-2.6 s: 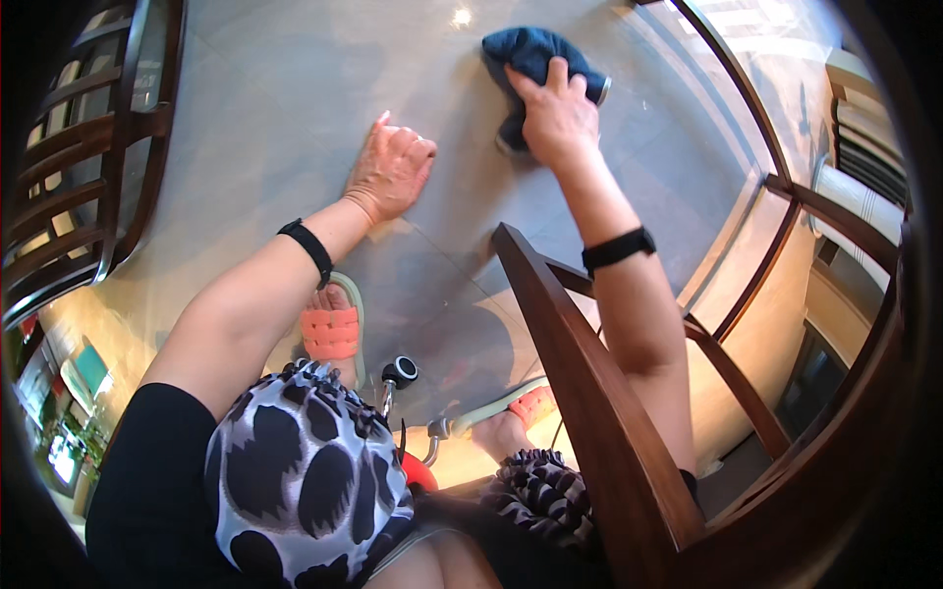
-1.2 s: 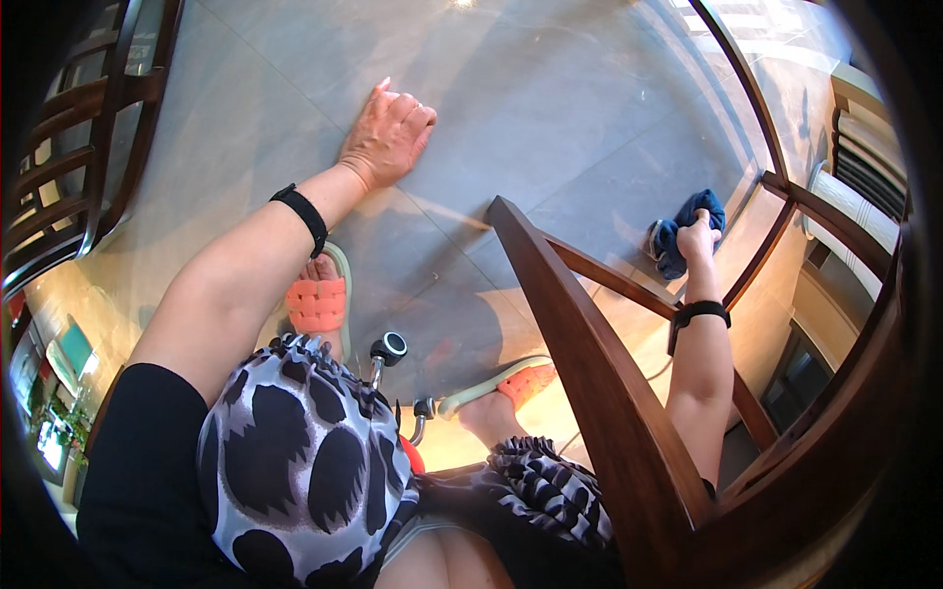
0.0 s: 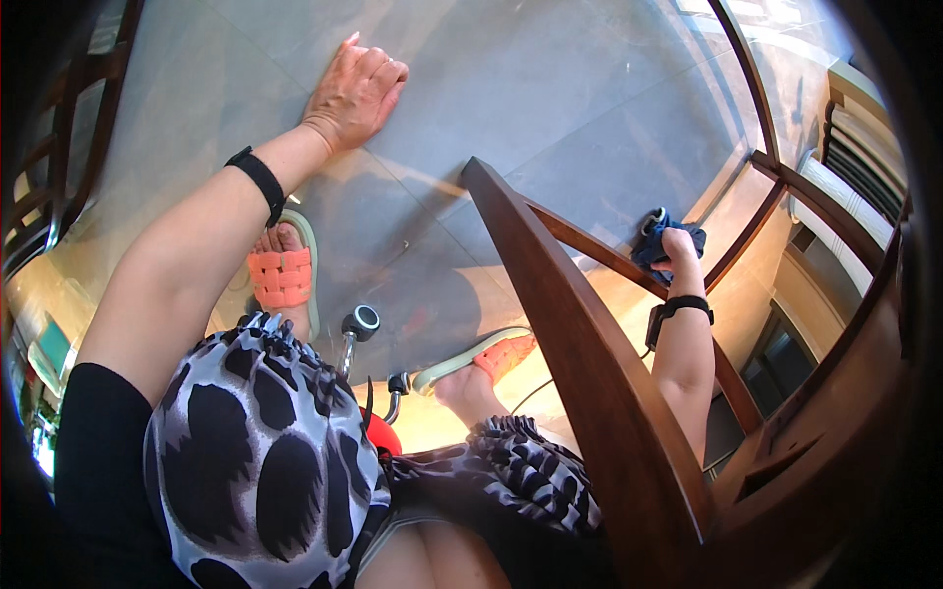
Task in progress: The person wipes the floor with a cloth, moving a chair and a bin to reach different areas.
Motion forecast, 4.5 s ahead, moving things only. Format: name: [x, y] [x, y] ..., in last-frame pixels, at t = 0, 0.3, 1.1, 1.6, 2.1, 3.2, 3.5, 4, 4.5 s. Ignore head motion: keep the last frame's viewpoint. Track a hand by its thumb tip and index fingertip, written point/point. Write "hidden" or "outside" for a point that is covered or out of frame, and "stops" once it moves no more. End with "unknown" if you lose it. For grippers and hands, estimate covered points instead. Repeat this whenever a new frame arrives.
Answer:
blue cleaning cloth: [663, 244] [608, 205] [542, 182] [575, 233] [577, 138] [521, 191] [619, 260] [457, 189] [635, 275]
small yellowish scrap: hidden hidden hidden hidden hidden [319, 182] [342, 178] [358, 195] hidden
left hand: [397, 82]/[402, 72] [390, 77]/[397, 67] [328, 175]/[330, 165] [359, 193]/[360, 188] [384, 186]/[379, 178] [332, 184]/[329, 176] [357, 178]/[353, 172] [367, 205]/[364, 198] [382, 207]/[381, 201]
right hand: [656, 241]/[656, 239] [625, 215]/[621, 226] [515, 217]/[519, 182] [559, 262]/[580, 237] [547, 153]/[556, 125] [491, 213]/[490, 175] [614, 260]/[628, 237] [440, 227]/[416, 202] [630, 268]/[652, 252]

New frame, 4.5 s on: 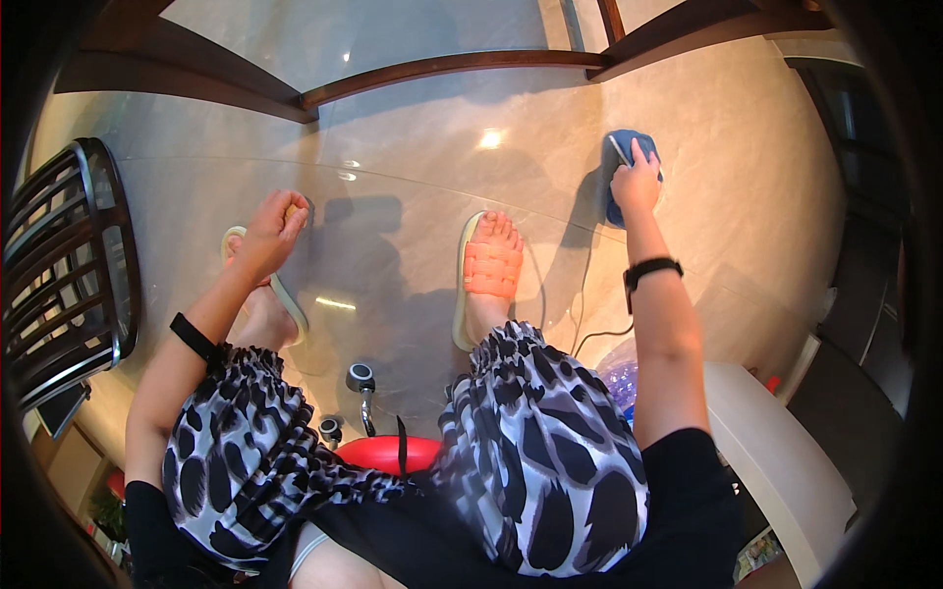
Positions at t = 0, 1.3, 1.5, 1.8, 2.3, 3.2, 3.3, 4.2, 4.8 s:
blue cleaning cloth: [629, 171] [582, 198] [625, 183] [599, 160] [384, 204] [402, 248] [423, 221] [553, 378] [532, 317]
left hand: [302, 215]/[300, 211] [294, 211]/[293, 209] [279, 212]/[278, 211] [276, 210]/[274, 206] [309, 205]/[306, 199] [302, 211]/[300, 210] [301, 212]/[300, 211] [335, 179]/[334, 177] [345, 190]/[344, 188]
right hand: [618, 166]/[627, 136] [571, 216]/[563, 187] [630, 187]/[628, 160] [601, 197]/[600, 156] [400, 235]/[369, 230] [418, 289]/[408, 288] [428, 263]/[423, 262] [554, 402]/[581, 386] [552, 315]/[537, 335]

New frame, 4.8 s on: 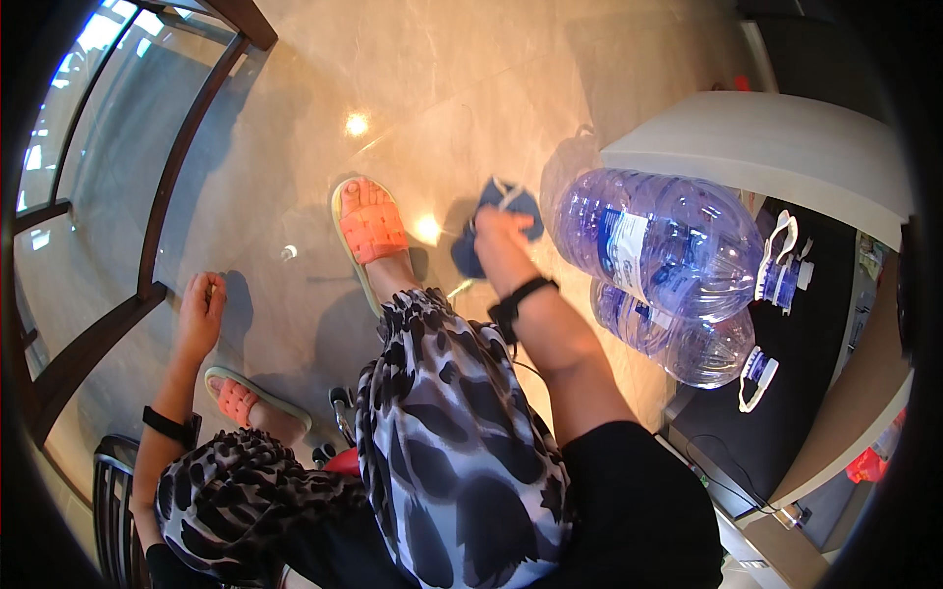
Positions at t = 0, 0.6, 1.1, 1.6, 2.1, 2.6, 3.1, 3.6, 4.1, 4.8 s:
blue cleaning cloth: [498, 222] [460, 165] [497, 75] [557, 81] [468, 51] [378, 302] [385, 34] [399, 216] [441, 115] [422, 46]
left hand: [219, 289]/[218, 288] [216, 293]/[214, 291] [184, 269]/[185, 272] [162, 245]/[162, 243] [168, 222]/[171, 215] [286, 192]/[285, 193] [303, 205]/[303, 202] [309, 206]/[309, 204] [311, 218]/[312, 212] [306, 248]/[303, 208]
right hand: [512, 205]/[521, 233] [475, 214]/[458, 182] [495, 72]/[478, 53] [587, 82]/[570, 44] [515, 44]/[457, 17] [401, 326]/[372, 329] [401, 41]/[371, 27] [427, 247]/[390, 253] [436, 157]/[464, 98] [418, 45]/[470, 42]

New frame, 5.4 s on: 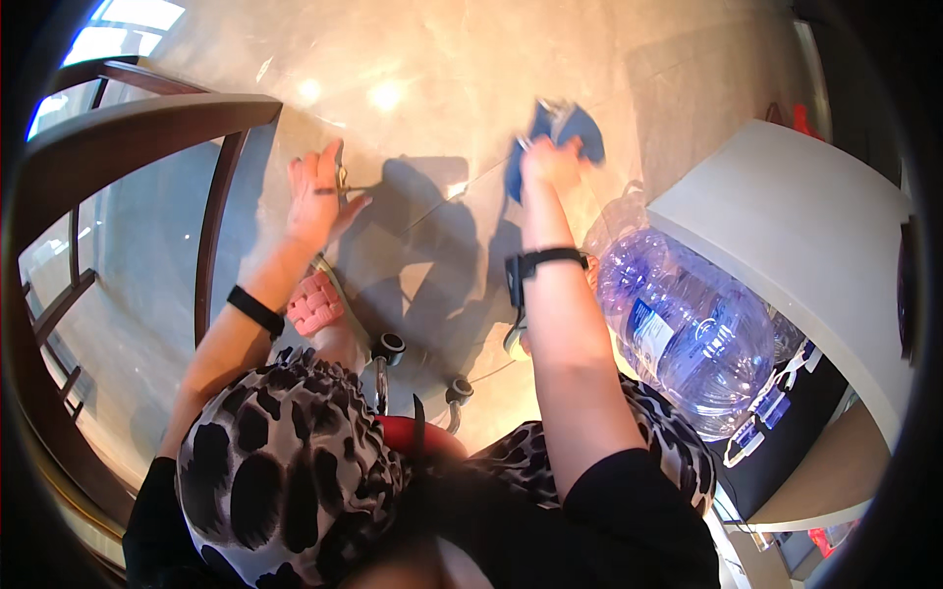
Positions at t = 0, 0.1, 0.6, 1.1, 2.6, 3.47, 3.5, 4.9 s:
blue cleaning cloth: [556, 141] [518, 81] [611, 100] [627, 94] [409, 100] outside [419, 16] [352, 11]
small yellowish scrap: [342, 177] [350, 153] [342, 152] hidden hidden hidden hidden [351, 238]
left hand: [360, 193]/[341, 141] [370, 173]/[345, 110] [369, 177]/[340, 111] [364, 184]/[333, 103] [368, 190]/[334, 112] [376, 194]/[347, 120] [377, 196]/[347, 121] [349, 244]/[354, 221]
right hand: [544, 141]/[582, 143] [502, 78]/[539, 72] [646, 112]/[670, 107] [602, 99]/[630, 93] [435, 141]/[404, 133] [444, 22]/[419, 4] [449, 44]/[417, 21] [416, 26]/outside

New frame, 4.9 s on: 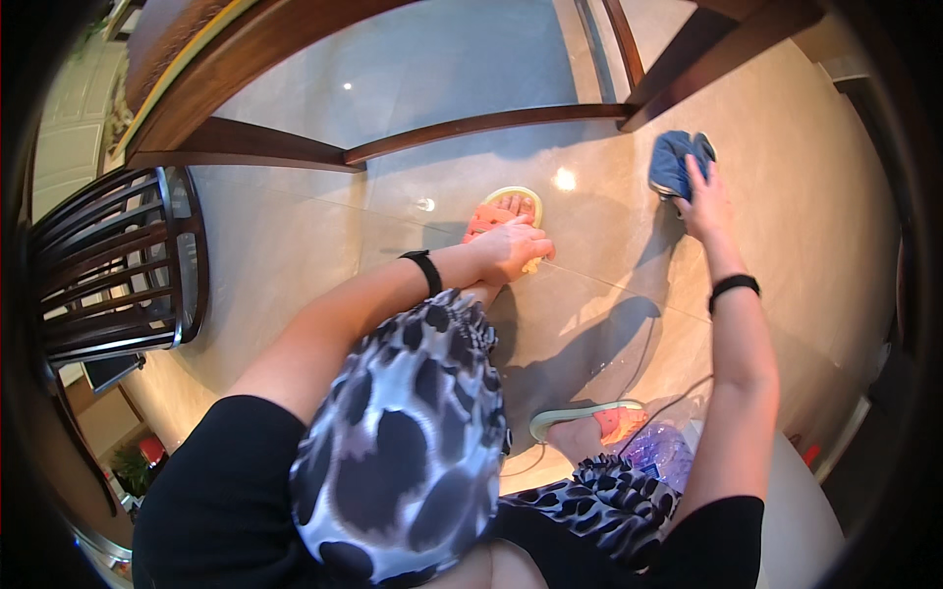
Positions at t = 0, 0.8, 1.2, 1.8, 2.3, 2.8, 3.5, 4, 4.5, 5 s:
blue cleaning cloth: [681, 163] [695, 188] stops
wooden chair with embroidered cushion: [398, 44] [398, 44] [398, 44] outside outside [135, 140] [94, 218] [67, 231] stops
small yellowish scrap: [532, 265] [325, 242] [158, 167] hidden hidden hidden hidden hidden hidden hidden
left hand: [526, 267]/[547, 259] [337, 238]/[334, 230] [141, 150]/[165, 129] [164, 72]/[214, 63] [113, 232]/[129, 209] [104, 313]/[109, 298] [148, 359]/[157, 356] [250, 329]/[263, 319] [216, 324]/[225, 302] [183, 353]/[195, 315]
right hand: [680, 199]/[689, 156] [795, 253]/[810, 195] unknown

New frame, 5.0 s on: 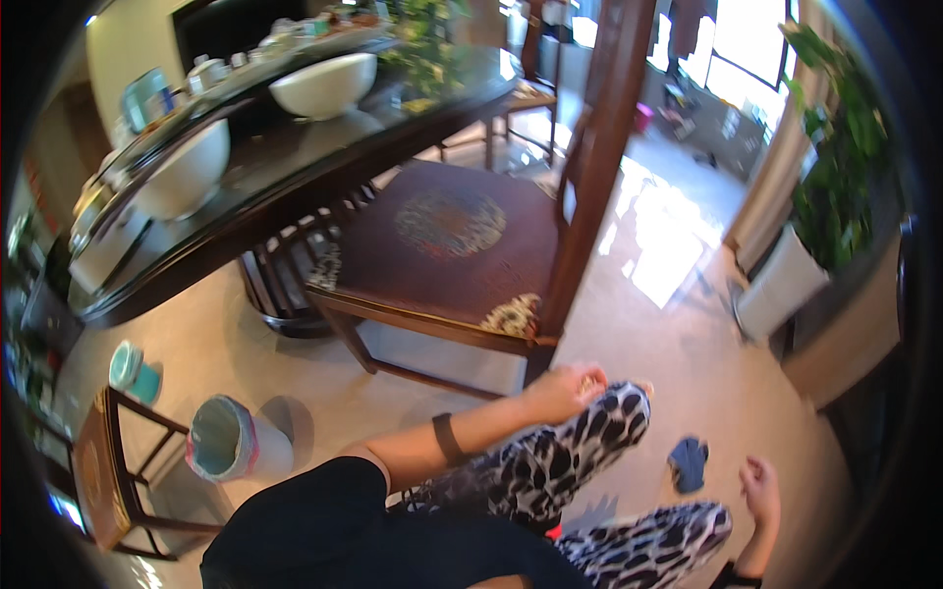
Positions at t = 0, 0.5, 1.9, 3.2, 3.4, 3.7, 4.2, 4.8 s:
blue cleaning cloth: [688, 464] [688, 464] [729, 478] [755, 433] [709, 546] [703, 567] [726, 508] [676, 577]
left hand: [599, 388]/[597, 384] [664, 350]/[676, 343] [649, 396]/[682, 375] [666, 392]/[698, 367] [659, 386]/[691, 361] [660, 388]/[692, 364] [658, 385]/[691, 363] [667, 424]/[705, 416]
right hand: [742, 472]/[746, 459] [705, 479]/[705, 480] [709, 482]/[725, 478] [745, 450]/[760, 437] [705, 552]/[718, 554] [693, 561]/[707, 562] [712, 521]/[729, 515] [659, 565]/[672, 573]

